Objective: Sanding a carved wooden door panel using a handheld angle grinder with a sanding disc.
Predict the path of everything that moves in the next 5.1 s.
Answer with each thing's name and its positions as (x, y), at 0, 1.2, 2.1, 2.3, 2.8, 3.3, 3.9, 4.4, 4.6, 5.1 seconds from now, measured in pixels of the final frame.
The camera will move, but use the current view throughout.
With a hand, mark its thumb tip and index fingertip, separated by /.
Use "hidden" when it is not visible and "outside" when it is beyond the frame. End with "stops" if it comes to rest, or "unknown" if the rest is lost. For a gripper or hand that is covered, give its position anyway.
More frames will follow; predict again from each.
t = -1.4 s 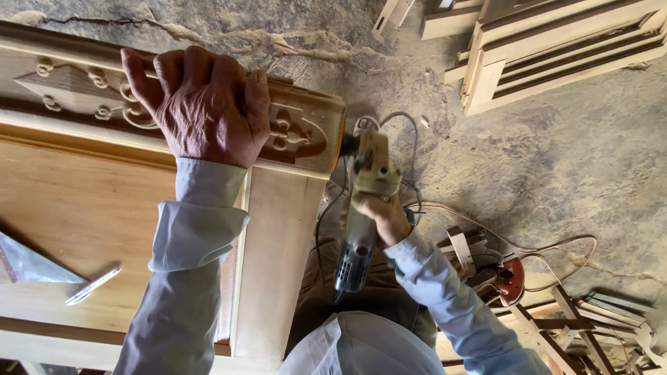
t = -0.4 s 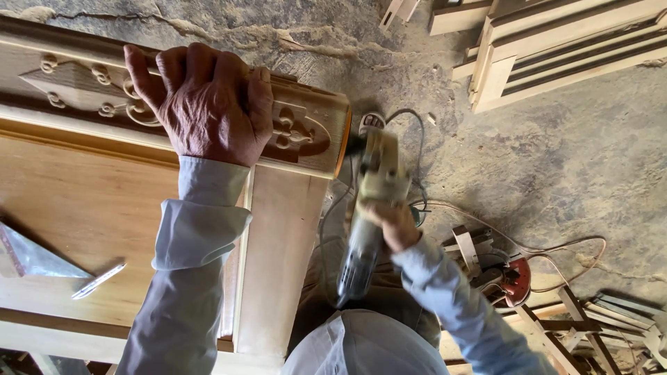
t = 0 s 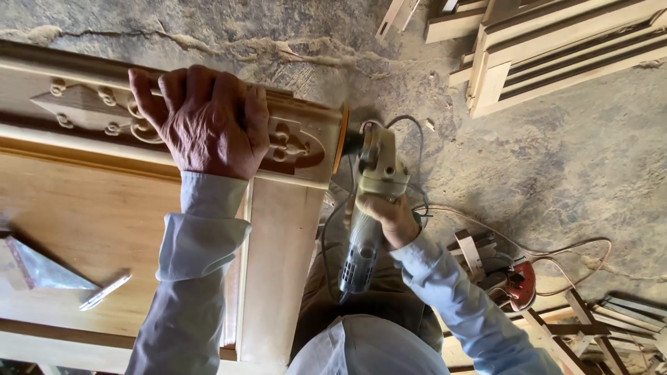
angle grinder with sanding disc: (371, 203) (374, 199) (366, 220) (367, 227) (368, 219) (361, 200) (368, 197) (364, 193) (367, 185) (367, 187)
right hand: (357, 203)/(354, 192) (359, 201)/(354, 195) (356, 225)/(350, 210) (355, 232)/(355, 213) (354, 224)/(345, 215) (344, 203)/(341, 216) (357, 203)/(348, 203) (348, 187)/(344, 201) (354, 181)/(350, 194) (352, 186)/(345, 197)

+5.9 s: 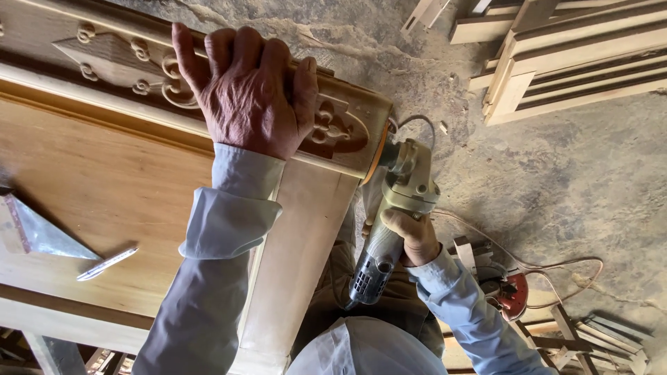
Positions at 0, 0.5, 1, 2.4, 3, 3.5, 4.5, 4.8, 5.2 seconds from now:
angle grinder with sanding disc: (396, 217) (391, 226) (400, 207) (411, 196) (396, 225) (392, 229) (392, 187) (394, 193) (395, 188)
left hand: (308, 55)/(280, 72) (304, 60)/(279, 71) (306, 61)/(278, 71) (304, 59)/(278, 67) (307, 57)/(279, 64) (306, 55)/(281, 64) (295, 65)/(275, 80) stops
right hand: (382, 217)/(377, 182) (378, 227)/(367, 209) (386, 208)/(375, 190) (397, 203)/(386, 181) (383, 232)/(376, 214) (380, 238)/(373, 225) (382, 185)/(377, 174) (379, 189)/(389, 153) (381, 188)/(372, 190)

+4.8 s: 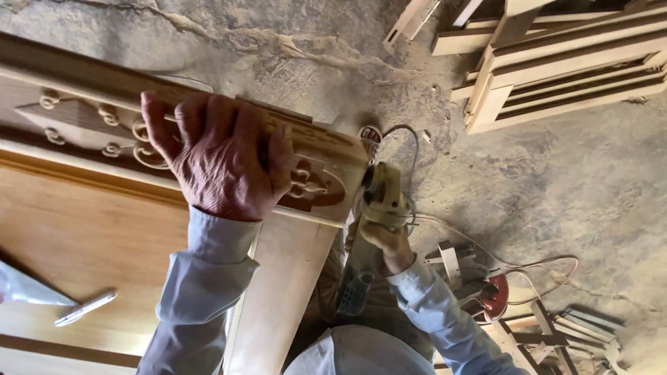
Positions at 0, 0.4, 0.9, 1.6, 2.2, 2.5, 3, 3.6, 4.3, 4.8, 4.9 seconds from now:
angle grinder with sanding disc: (375, 229) (377, 218) (376, 233) (379, 234) (378, 251) (383, 240) (385, 226) (371, 246) (389, 211) (376, 252) (376, 257)
right hand: (361, 225)/(371, 190) (364, 219)/(355, 219) (361, 230)/(356, 228) (365, 231)/(359, 229) (364, 251)/(358, 237) (369, 242)/(363, 199) (370, 226)/(363, 224) (354, 246)/(350, 245) (374, 212)/(366, 209) (362, 256)/(359, 243) (358, 254)/(359, 228)

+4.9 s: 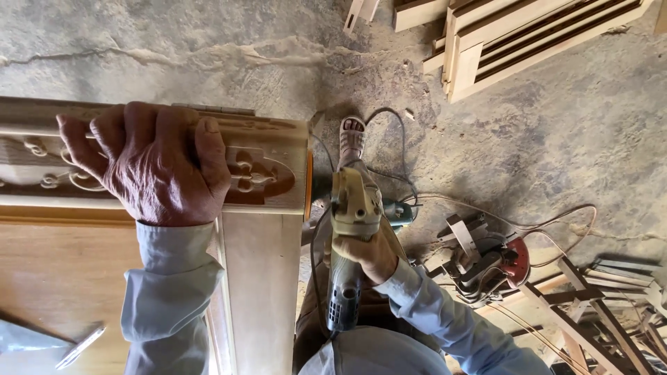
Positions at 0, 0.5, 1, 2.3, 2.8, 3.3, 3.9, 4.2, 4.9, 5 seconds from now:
angle grinder with sanding disc: (351, 240) (351, 240) (355, 201) (348, 212) (386, 242) (471, 318) (556, 155) (609, 86) (566, 64) (560, 61)
left hand: (202, 117)/(191, 134) (202, 120)/(191, 138) (199, 125)/(189, 138) (197, 118)/(185, 131) (207, 120)/(191, 99) outside/(437, 371) (357, 252)/(341, 216) (297, 164)/(261, 116) (394, 172)/(381, 168) (370, 180)/(352, 171)
right hand: (332, 240)/(328, 214) (334, 245)/(332, 221) (338, 212)/(331, 199) (332, 215)/(327, 211) (373, 249)/(362, 216) (481, 289)/(454, 279) (575, 126)/(533, 130) (630, 60)/(580, 67) (566, 43)/(539, 58) (559, 38)/(532, 56)

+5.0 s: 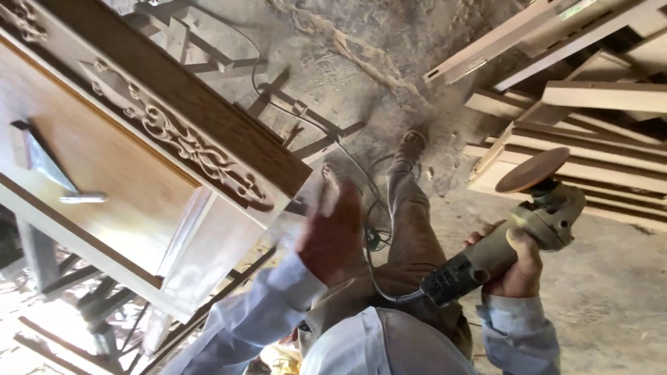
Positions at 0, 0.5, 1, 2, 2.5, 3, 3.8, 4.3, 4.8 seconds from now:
angle grinder with sanding disc: (502, 245) (504, 214) (482, 194) (467, 277) (372, 295) (252, 256) (157, 286) (149, 257) (120, 284)
left hand: (339, 222)/(333, 208) (249, 142)/(245, 122) (260, 152)/(257, 140) (331, 178)/(332, 188) (315, 342)/(316, 287) (290, 285)/(243, 264) (178, 316)/(145, 293) (162, 277)/(133, 253) (218, 291)/(192, 296)
right hand: (510, 232)/(493, 227) (511, 202)/(500, 203) (489, 183)/(475, 183) (476, 271)/(459, 251) (368, 309)/(349, 271) (271, 254)/(236, 227) (298, 197)/(243, 187) (302, 200)/(248, 188) (319, 187)/(265, 175)

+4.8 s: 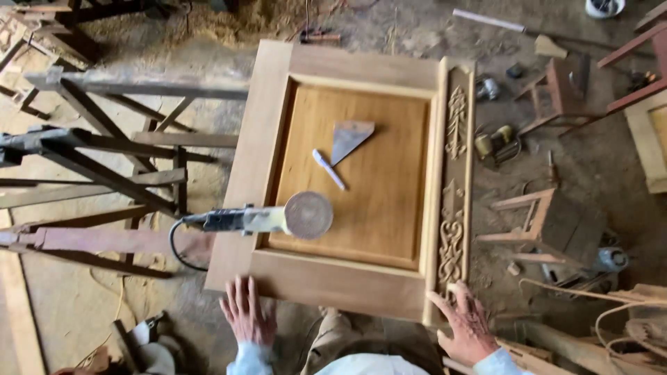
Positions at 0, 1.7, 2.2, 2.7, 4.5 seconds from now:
left hand: (271, 299)/(249, 278) (509, 111)/(505, 99) (392, 16)/(386, 6) outside outside

